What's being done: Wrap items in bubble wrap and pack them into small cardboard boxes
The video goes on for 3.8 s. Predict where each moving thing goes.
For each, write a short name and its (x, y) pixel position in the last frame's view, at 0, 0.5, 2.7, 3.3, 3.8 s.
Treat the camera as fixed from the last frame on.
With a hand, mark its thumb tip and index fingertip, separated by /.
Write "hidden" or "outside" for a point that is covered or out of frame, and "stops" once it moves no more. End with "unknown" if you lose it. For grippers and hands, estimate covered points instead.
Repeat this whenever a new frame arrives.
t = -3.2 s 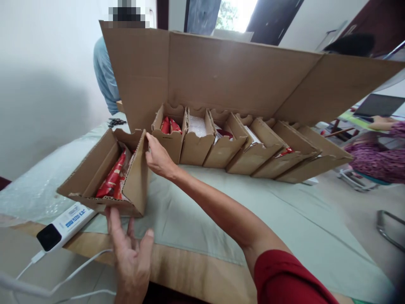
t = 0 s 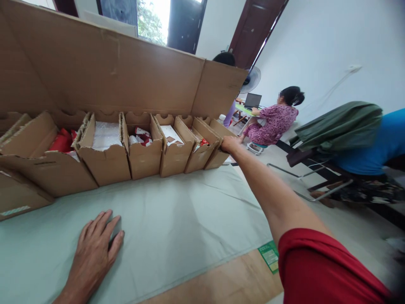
bunch of small bubble wrap pieces: hidden (224, 144) (107, 249) (124, 245) (123, 267)
small bubble wrap piece: hidden hidden (209, 119) (164, 237) outside
left hand: (118, 232)/(118, 218) (116, 231)/(116, 218) (103, 259)/(95, 228) (115, 250)/(125, 237) (122, 275)/(130, 261)
right hand: (220, 145)/(221, 143) (227, 138)/(229, 138) (223, 122)/(218, 130) (177, 204)/(187, 212) (153, 258)/(142, 252)

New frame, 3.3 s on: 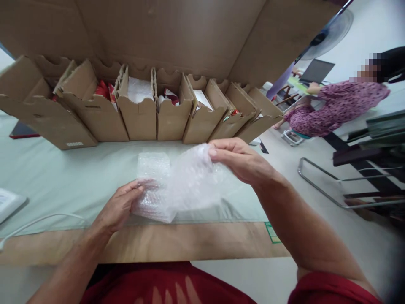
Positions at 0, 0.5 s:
bunch of small bubble wrap pieces: (153, 186) (153, 199)
small bubble wrap piece: (193, 179) (164, 227)
left hand: (148, 186)/(153, 182) (153, 202)/(157, 199)
right hand: (211, 153)/(215, 166) (181, 194)/(171, 188)

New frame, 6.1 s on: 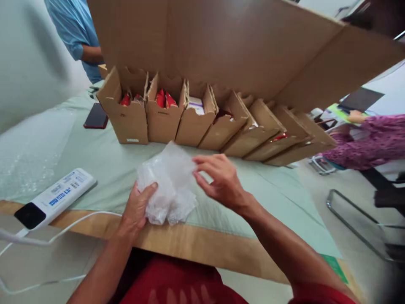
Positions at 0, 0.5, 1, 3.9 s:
bunch of small bubble wrap pieces: (166, 186) (167, 193) (162, 191) (60, 128)
left hand: (159, 182)/(153, 172) (163, 189)/(153, 175) (160, 191)/(155, 174) unknown
right hand: (193, 173)/(194, 178) (206, 179)/(204, 182) (173, 181)/(173, 179) (185, 171)/(182, 177)

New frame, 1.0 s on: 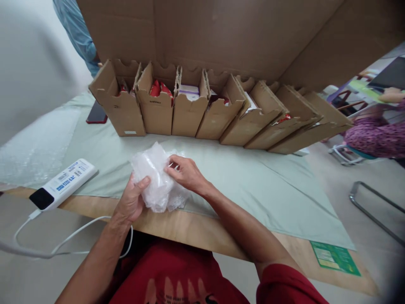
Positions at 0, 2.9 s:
bunch of small bubble wrap pieces: (158, 179) (63, 122)
right hand: (167, 168)/(167, 166) (179, 158)/(177, 166)

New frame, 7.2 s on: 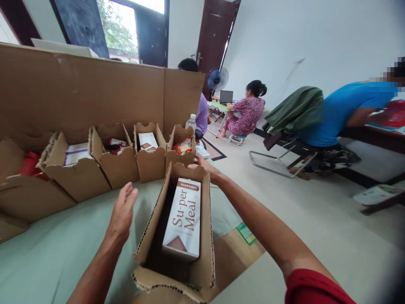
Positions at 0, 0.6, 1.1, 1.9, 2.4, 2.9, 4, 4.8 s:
small cardboard box with Su-per Meal carton: (179, 230) (179, 230) (179, 230) (179, 230) (147, 218) (109, 203) (79, 189) (79, 189)
left hand: (134, 187)/(131, 182) (156, 181)/(150, 171) (162, 180)/(154, 168) (156, 180)/(151, 171) (132, 267)/(131, 246) (56, 233)/(62, 213) (96, 297)/(98, 260) (103, 296)/(98, 262)

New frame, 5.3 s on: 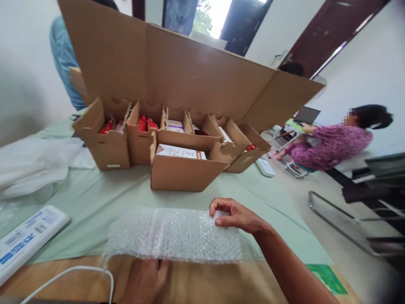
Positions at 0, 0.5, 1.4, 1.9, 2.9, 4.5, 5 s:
long bubble wrap sheet: (176, 235) (186, 222) (186, 223) (188, 229) (179, 227) (187, 229) (185, 225)
right hand: (214, 222)/(213, 218) (230, 209)/(227, 207) (227, 207)/(227, 210) (218, 224)/(210, 212) (204, 234)/(197, 215) (245, 249)/(240, 229) (238, 232)/(239, 219)

